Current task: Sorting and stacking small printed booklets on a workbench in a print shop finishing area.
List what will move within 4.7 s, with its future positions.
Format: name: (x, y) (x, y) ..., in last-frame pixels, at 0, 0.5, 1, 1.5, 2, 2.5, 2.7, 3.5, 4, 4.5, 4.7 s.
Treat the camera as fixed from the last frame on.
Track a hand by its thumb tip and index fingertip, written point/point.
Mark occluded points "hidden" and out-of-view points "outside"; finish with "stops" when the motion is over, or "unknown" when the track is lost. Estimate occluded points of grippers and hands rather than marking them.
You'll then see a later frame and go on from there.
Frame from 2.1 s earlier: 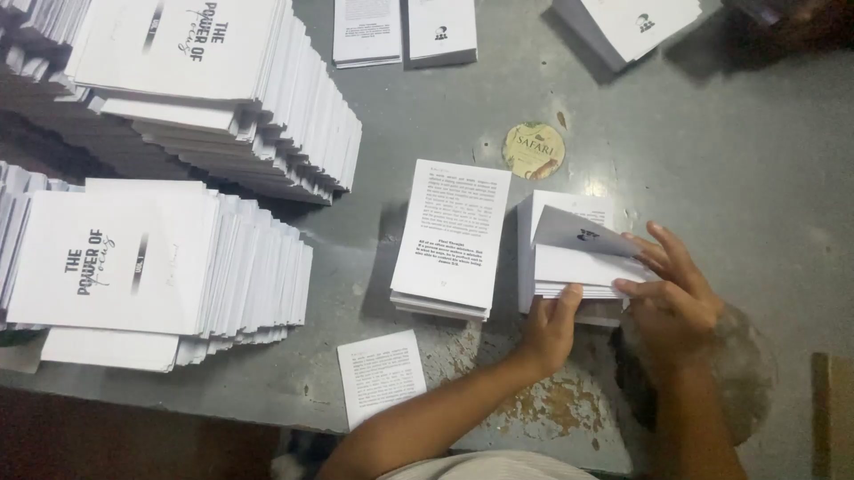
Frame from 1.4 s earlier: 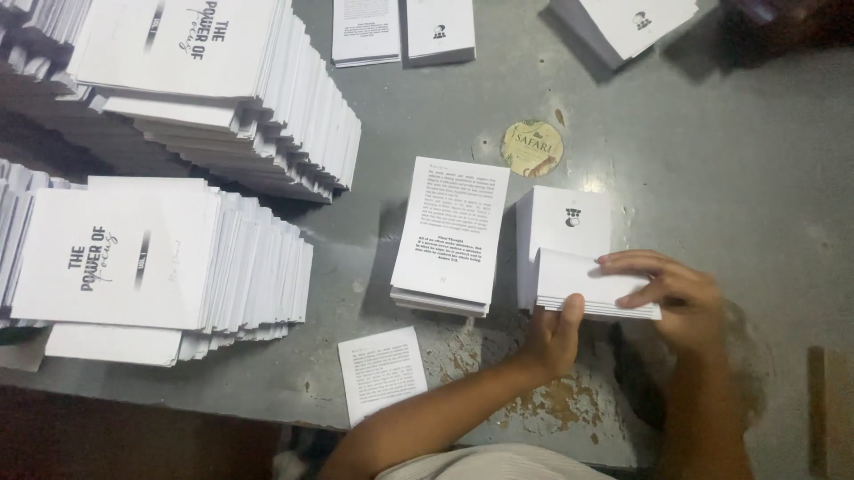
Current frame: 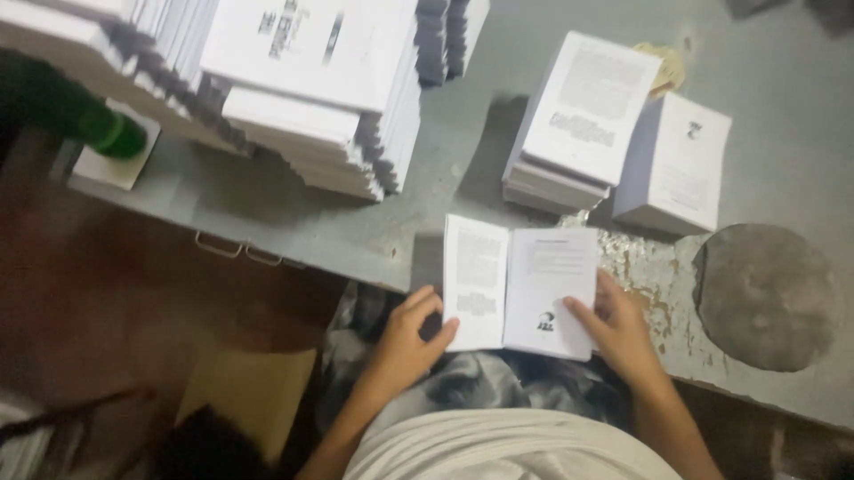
booklet section with title cover and text page: (475, 284) (516, 276) (508, 298) (515, 286) (403, 163) (291, 41) (313, 47) (313, 49) (298, 50) stops
booklet section with black logo: (551, 292) (536, 277) hidden hidden hidden hidden hidden hidden hidden hidden hidden
stack of printed pages with black logo: (683, 163) (683, 163) (683, 163) (683, 163) (683, 163) (683, 163) (683, 163) (683, 163) (683, 163) (667, 175) (681, 187)
left hand: (457, 322)/(442, 319) (510, 359)/(516, 334) (479, 302)/(476, 282) (468, 290)/(463, 275) (354, 250)/(338, 190) (282, 182)/(251, 147) (293, 179)/(262, 146) (316, 177)/(262, 133) (293, 230)/(283, 204) (643, 292)/(638, 259) (681, 285)/(635, 229)
right hand: (562, 304)/(583, 263) (509, 334)/(522, 274) (545, 320)/(574, 272) (536, 303)/(549, 274) (483, 151)/(496, 122) outside (345, 1)/outside (375, 12)/outside (763, 121)/(784, 94) (732, 103)/(690, 120) (781, 143)/(728, 159)

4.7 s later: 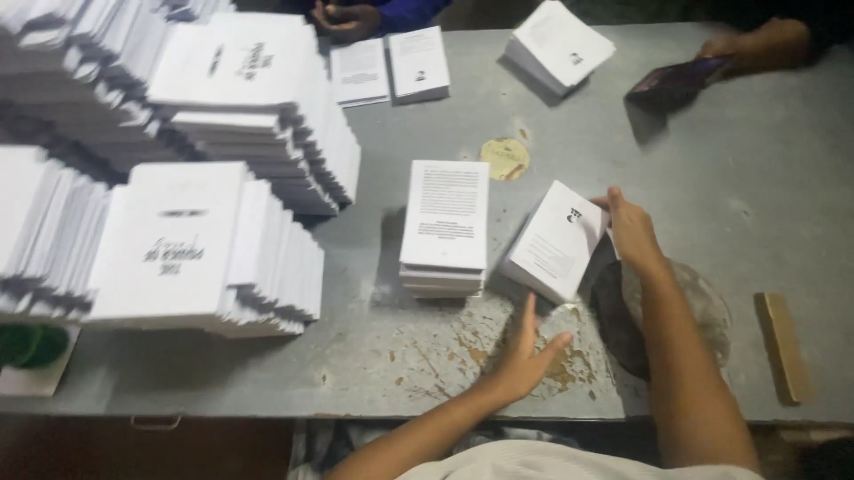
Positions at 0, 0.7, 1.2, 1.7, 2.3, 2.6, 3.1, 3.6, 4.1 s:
left hand: (569, 334)/(529, 289) (548, 281)/(516, 262) (533, 265)/(495, 245) (446, 202)/(472, 202) (455, 210)/(460, 222) (452, 222)/(461, 233) (450, 216)/(459, 224) (446, 226)/(448, 225) (445, 227)/(446, 225)
right hand: (613, 188)/(589, 205) (640, 220)/(605, 226) (603, 251)/(608, 242) (475, 206)/(486, 161) (486, 214)/(492, 214) (483, 216)/(488, 212) stops

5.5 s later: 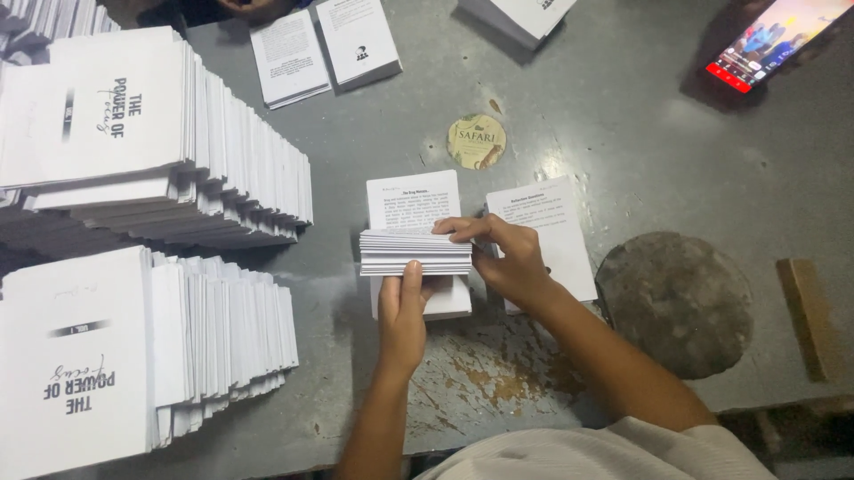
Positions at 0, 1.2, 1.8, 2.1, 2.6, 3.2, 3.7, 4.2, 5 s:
right hand: (454, 245)/(454, 236) (452, 244)/(453, 232) (453, 245)/(453, 231) (454, 245)/(453, 231) (454, 246)/(453, 233) (455, 245)/(454, 232) (457, 245)/(454, 231) (458, 246)/(454, 229) (489, 277)/(467, 205)

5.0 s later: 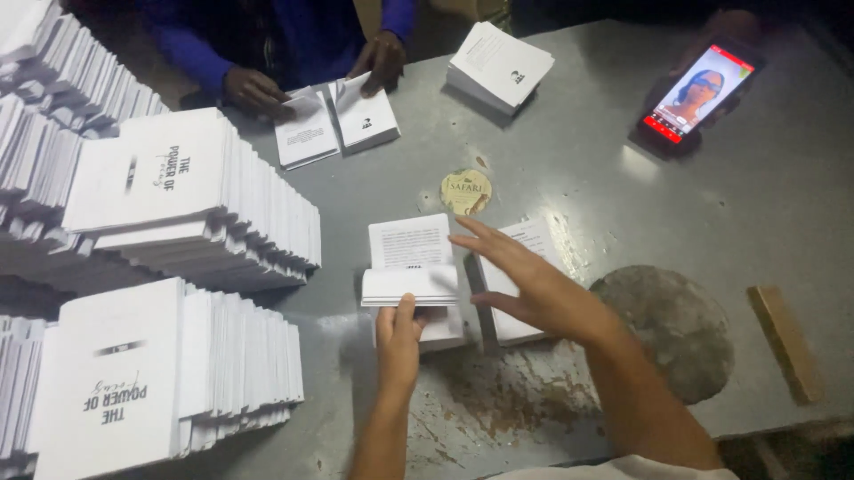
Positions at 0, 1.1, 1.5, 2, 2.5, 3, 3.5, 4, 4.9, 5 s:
booklet section with title cover and text page: (410, 284) (432, 271) (431, 268) (413, 363) (373, 443) stops
left hand: (411, 297)/(409, 288) (411, 296)/(426, 291) (413, 303)/(426, 300) outside/(405, 472) outside (532, 295)/(545, 330) (532, 278)/(554, 295) (523, 271)/(531, 275) (530, 279)/(534, 271) (529, 280)/(535, 272)
right hand: (475, 303)/(452, 239) outside (483, 319)/(472, 292) (447, 384)/(439, 373) (444, 454)/(440, 451) (539, 250)/(546, 199) (538, 254)/(539, 222) (549, 264)/(553, 269) (555, 265)/(550, 248) (554, 265)/(549, 245)

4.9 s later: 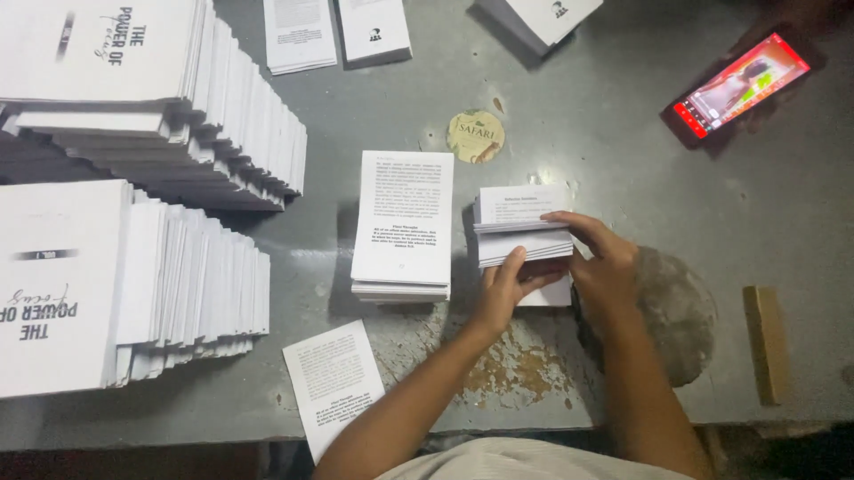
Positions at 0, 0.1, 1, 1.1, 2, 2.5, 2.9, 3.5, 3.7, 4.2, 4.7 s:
booklet section with black logo: (524, 240) (524, 240) (523, 238) (523, 237) (523, 238) (521, 244) (519, 242) (525, 247) (523, 265) (545, 267) (450, 386)
left hand: (526, 245)/(530, 236) (526, 246)/(531, 237) (522, 252)/(532, 241) (522, 251)/(531, 240) (523, 253)/(539, 250) (517, 258)/(531, 263) (519, 261)/(528, 266) (512, 250)/(521, 250) (506, 251)/(523, 256) (426, 442)/(435, 442) (331, 431)/(339, 432)
right hand: (557, 235)/(556, 215) (556, 234)/(557, 212) (553, 232)/(554, 210) (553, 231)/(556, 210) (550, 233)/(551, 211) (548, 245)/(555, 207) (551, 251)/(552, 227) (563, 266)/(558, 269) (559, 269)/(548, 237) (576, 255)/(577, 224) (473, 371)/(468, 332)

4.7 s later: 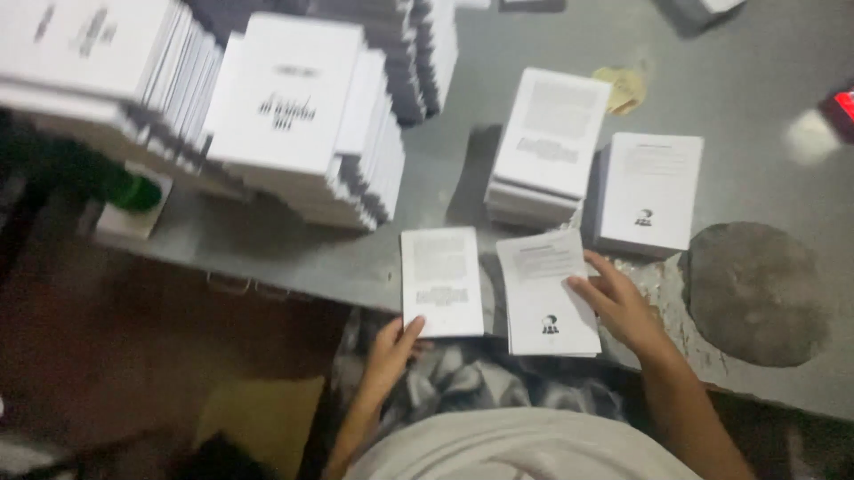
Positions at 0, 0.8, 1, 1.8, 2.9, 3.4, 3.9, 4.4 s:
booklet section with title cover and text page: (442, 281) (505, 301) (515, 305) (506, 313) (472, 307) (432, 322) (372, 352) (365, 290)
left hand: (421, 321)/(424, 328) (516, 364)/(487, 358) (501, 334)/(497, 311) (481, 307)/(466, 303) (428, 312)/(415, 292) (271, 374)/(342, 302) (360, 331)/(356, 308) (326, 316)/(309, 296)
right hand: (576, 284)/(573, 255) (543, 296)/(529, 267) (527, 325)/(526, 278) (537, 317)/(538, 309) (520, 311)/(517, 288) (472, 294)/(450, 273) (455, 289)/(390, 282) (425, 301)/(428, 262)

